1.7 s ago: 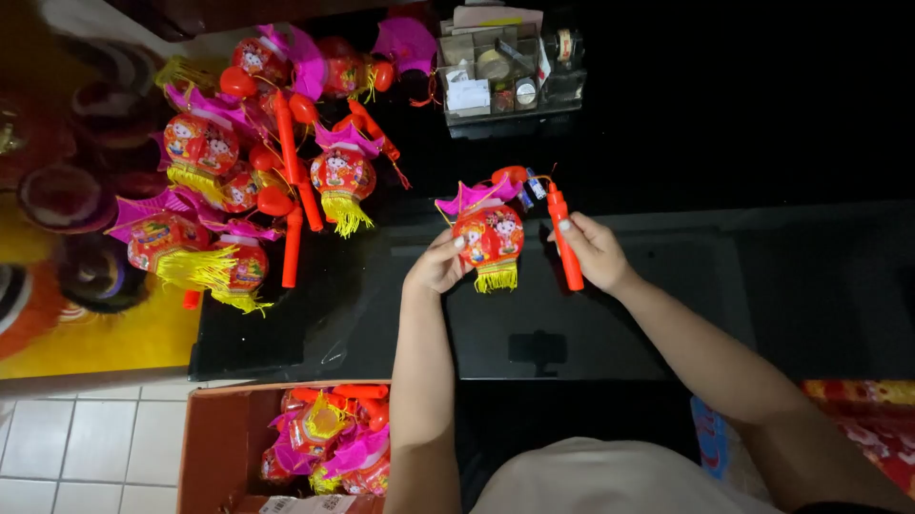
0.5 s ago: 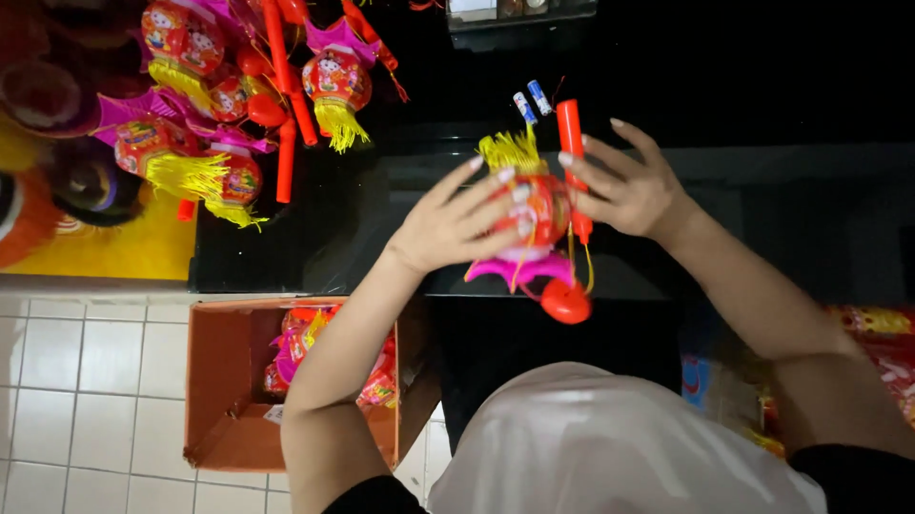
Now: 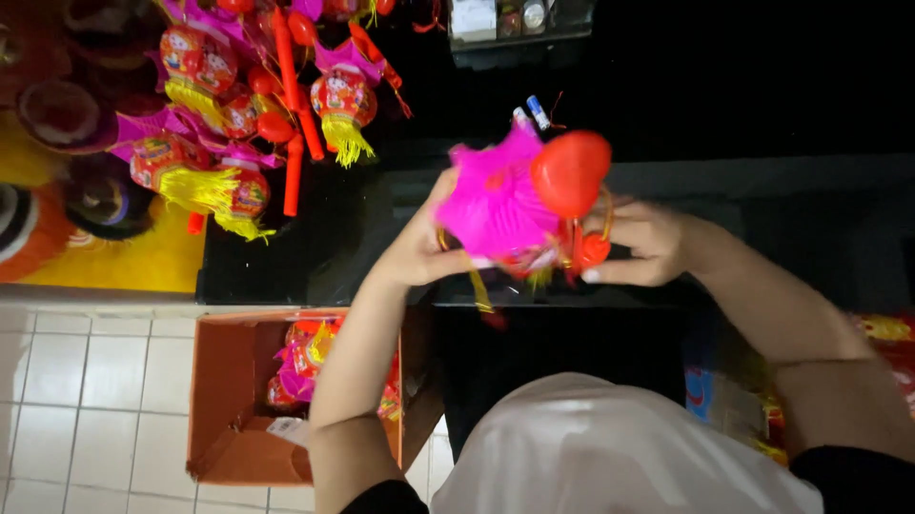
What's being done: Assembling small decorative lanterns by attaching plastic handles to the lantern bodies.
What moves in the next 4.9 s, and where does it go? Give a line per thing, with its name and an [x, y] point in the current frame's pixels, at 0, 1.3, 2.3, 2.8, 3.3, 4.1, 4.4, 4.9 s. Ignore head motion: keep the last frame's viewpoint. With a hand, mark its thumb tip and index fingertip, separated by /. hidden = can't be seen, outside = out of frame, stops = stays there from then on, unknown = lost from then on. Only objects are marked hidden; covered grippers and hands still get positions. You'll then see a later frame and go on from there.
red lantern with pink roof and yellow tassel: [512, 221] [453, 191] [394, 192] stops
red plastic tube handle: [590, 250] [593, 166] [549, 159] [529, 146] [522, 141] [527, 144] stops
left hand: [483, 262]/[477, 165] [401, 171]/[463, 178] [544, 143]/[521, 143] [510, 129]/[510, 112] [494, 133]/[494, 112] [494, 134]/[498, 116] stops
right hand: [585, 284]/[579, 260] [601, 136]/[579, 145] [556, 164]/[547, 141] [538, 163]/[532, 144] [549, 155]/[546, 162] [547, 158]/[557, 144] [559, 153]/[550, 164] [552, 155]/[550, 146]

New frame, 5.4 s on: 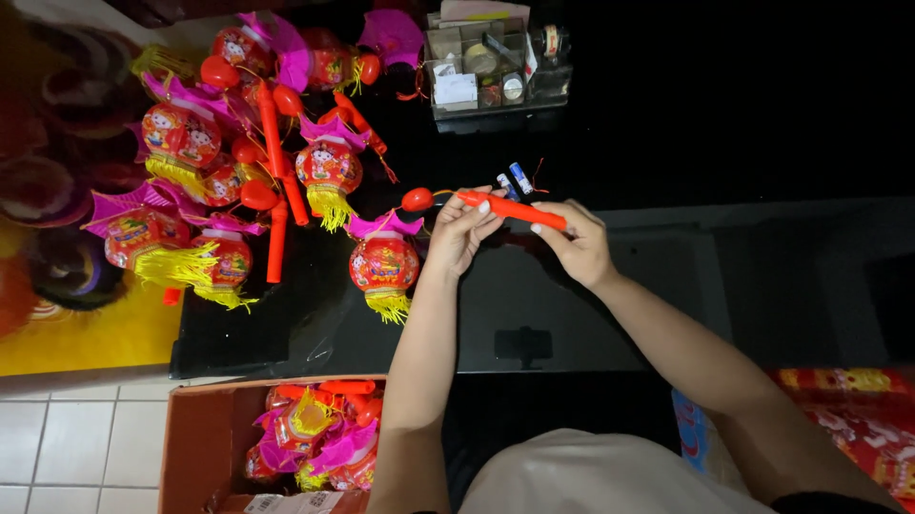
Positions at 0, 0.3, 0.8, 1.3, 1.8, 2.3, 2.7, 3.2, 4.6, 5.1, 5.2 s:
red plastic tube handle: [519, 211] [519, 215] [514, 201] [478, 221] [486, 227] [492, 233] [498, 238] [492, 238] [496, 240] [492, 222] [496, 220]
blue and white battery: [520, 177] [520, 177] [520, 177] [520, 177] [520, 181] [519, 189] [520, 202] hidden hidden hidden hidden
left hand: [487, 205]/[489, 186] [489, 206]/[490, 188] [479, 196]/[486, 197] [458, 185]/[480, 190] [479, 193]/[486, 194] [492, 199]/[495, 200] [503, 208]/[504, 211] [485, 202]/[496, 209] [492, 208]/[499, 214] [471, 198]/[485, 200] [475, 194]/[494, 199]
right hand: [535, 224]/[535, 207] [540, 225]/[532, 213] [529, 229]/[520, 217] [532, 198]/[531, 168] [526, 190]/[526, 179] [531, 186]/[525, 171] [527, 193]/[520, 184] [509, 221]/[493, 184] [525, 187]/[529, 172] [485, 224]/[494, 178] [492, 219]/[506, 171]

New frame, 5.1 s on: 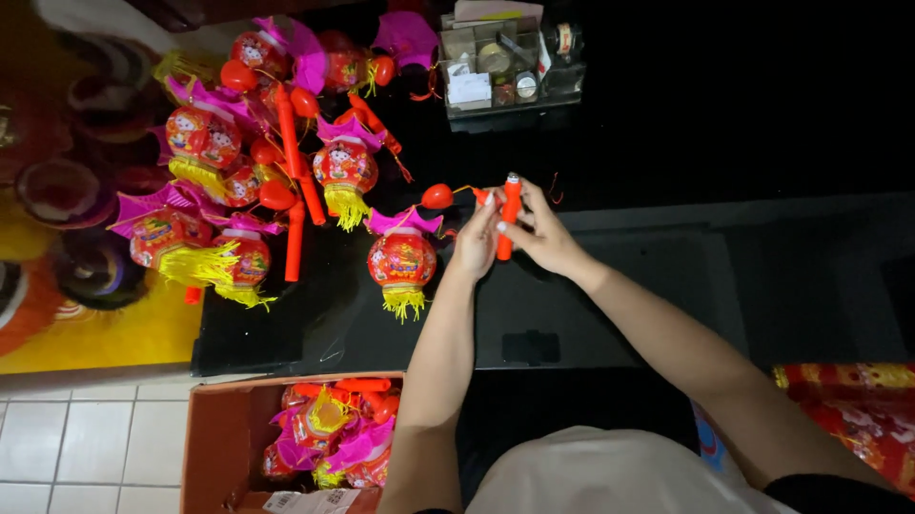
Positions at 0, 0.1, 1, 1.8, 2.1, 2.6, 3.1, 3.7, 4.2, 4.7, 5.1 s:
red plastic tube handle: [509, 220] [513, 217] [523, 214] [524, 214] [527, 214] [525, 217] [532, 223] [540, 231] stops
left hand: [489, 196]/[502, 198] [493, 192]/[512, 196] [501, 191]/[502, 179] [506, 199]/[500, 178] [505, 204]/[498, 182] [515, 207]/[509, 180] [511, 203]/[508, 182] [510, 206]/[511, 187] [512, 207]/[509, 189] stops
right hand: [502, 221]/[511, 176] [509, 217]/[523, 169] [521, 221]/[517, 199] [525, 220]/[522, 202] [524, 223]/[524, 205] [529, 227]/[530, 216] [525, 229]/[528, 216] [535, 217]/[529, 230] [528, 221]/[520, 225] [530, 223]/[531, 226] [530, 216]/[529, 226]

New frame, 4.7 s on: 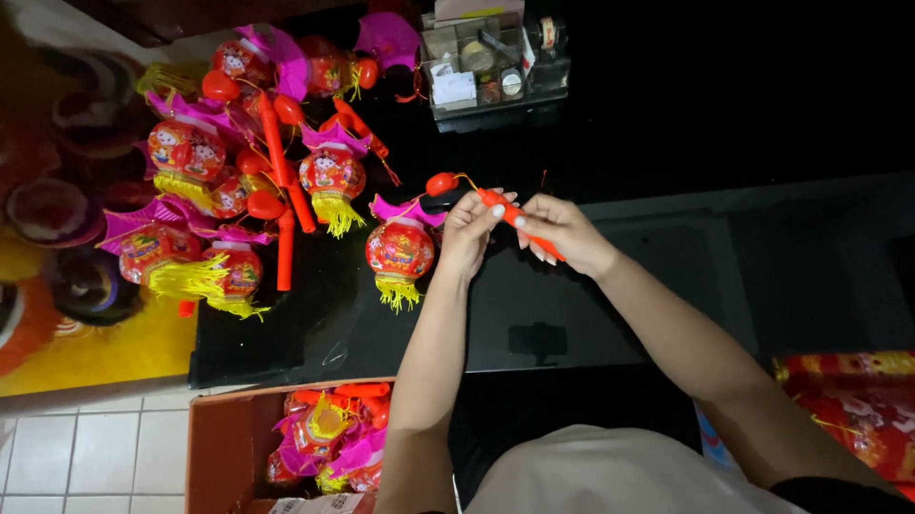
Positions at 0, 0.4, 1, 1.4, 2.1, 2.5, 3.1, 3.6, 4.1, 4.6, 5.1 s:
right hand: [517, 222]/[519, 225] [517, 214]/[517, 224] [527, 214]/[514, 232] [524, 218]/[512, 228] [521, 205]/[516, 223] [520, 215]/[513, 232] [520, 215]/[509, 230] [516, 216]/[506, 225] [520, 211]/[516, 204] [522, 212]/[510, 228] [510, 225]/[512, 210]

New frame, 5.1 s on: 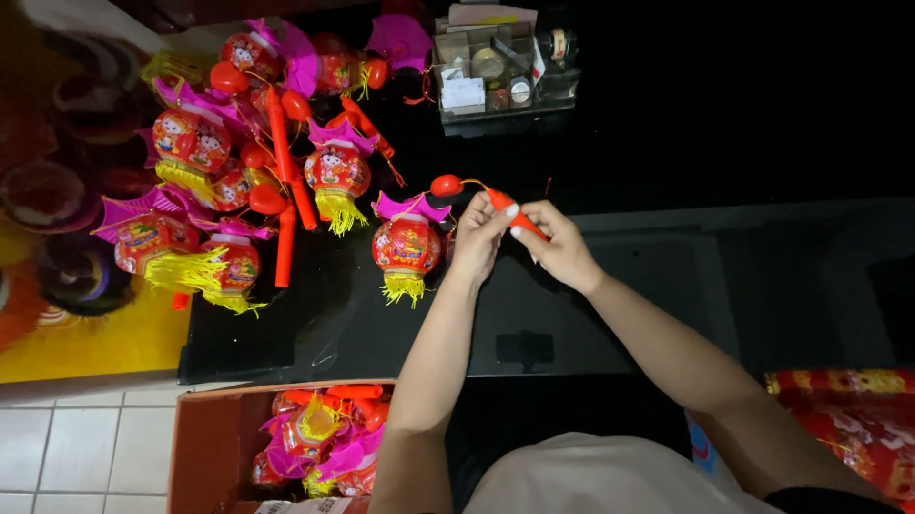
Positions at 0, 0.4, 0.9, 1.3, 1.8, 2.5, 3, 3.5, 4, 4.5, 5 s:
red lantern with pink roof and yellow tassel: [406, 247] [406, 247] [406, 247] [406, 247] [406, 247] [455, 238] [514, 275] stops
red plastic tube handle: [525, 224] [528, 238] [527, 235] [527, 235] [540, 224] [554, 223] [557, 261] stops
left hand: [512, 210]/[505, 199] [514, 208]/[518, 192] [516, 208]/[520, 194] [517, 207]/[520, 193] [531, 219]/[524, 197] [489, 259]/[435, 224] [495, 280]/[491, 258] stops
right hand: [516, 230]/[518, 215] [520, 220]/[509, 229] [521, 219]/[510, 230] [520, 218]/[511, 230] [532, 209]/[525, 219] [549, 205]/[543, 215] [555, 248]/[547, 250] stops

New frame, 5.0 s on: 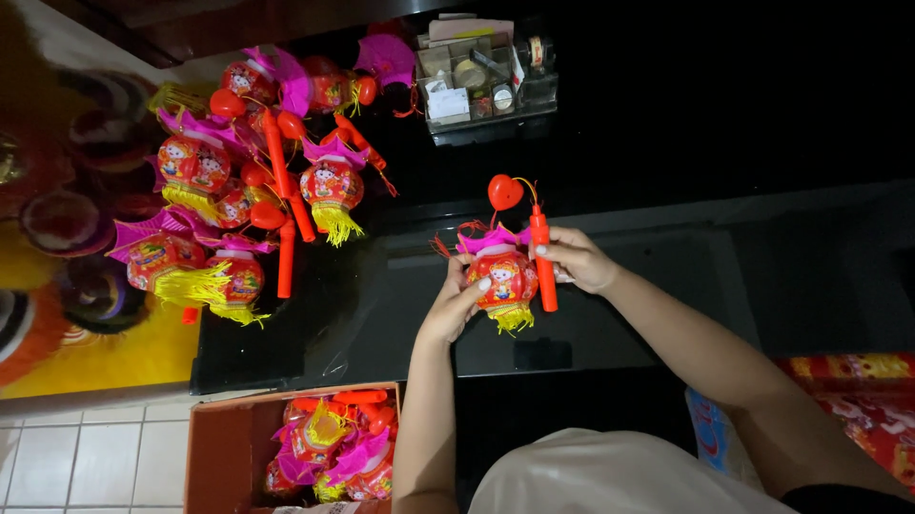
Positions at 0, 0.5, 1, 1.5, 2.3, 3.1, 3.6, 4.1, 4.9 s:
red lantern with pink roof and yellow tassel: [502, 278] [484, 265] [493, 276] [504, 328] [503, 296] [438, 291] [406, 269] stops
red plastic tube handle: [543, 261] [549, 258] [533, 251] [573, 342] [575, 281] [574, 232] [551, 237] [525, 223] [536, 223]
left hand: [486, 282]/[478, 260] [504, 301]/[467, 245] [497, 312]/[495, 283] [473, 360]/[485, 310] [478, 277]/[492, 266] [453, 282]/[428, 268] [537, 225]/[536, 233] [508, 208]/[513, 193] [510, 214]/[513, 197]
right hand: [538, 250]/[530, 252] [528, 263]/[535, 238] [546, 275]/[524, 266] [571, 356]/[550, 348] [560, 265]/[551, 284] [563, 215]/[547, 222] [543, 221]/[534, 233] [539, 228]/[530, 239] [544, 228]/[547, 235]

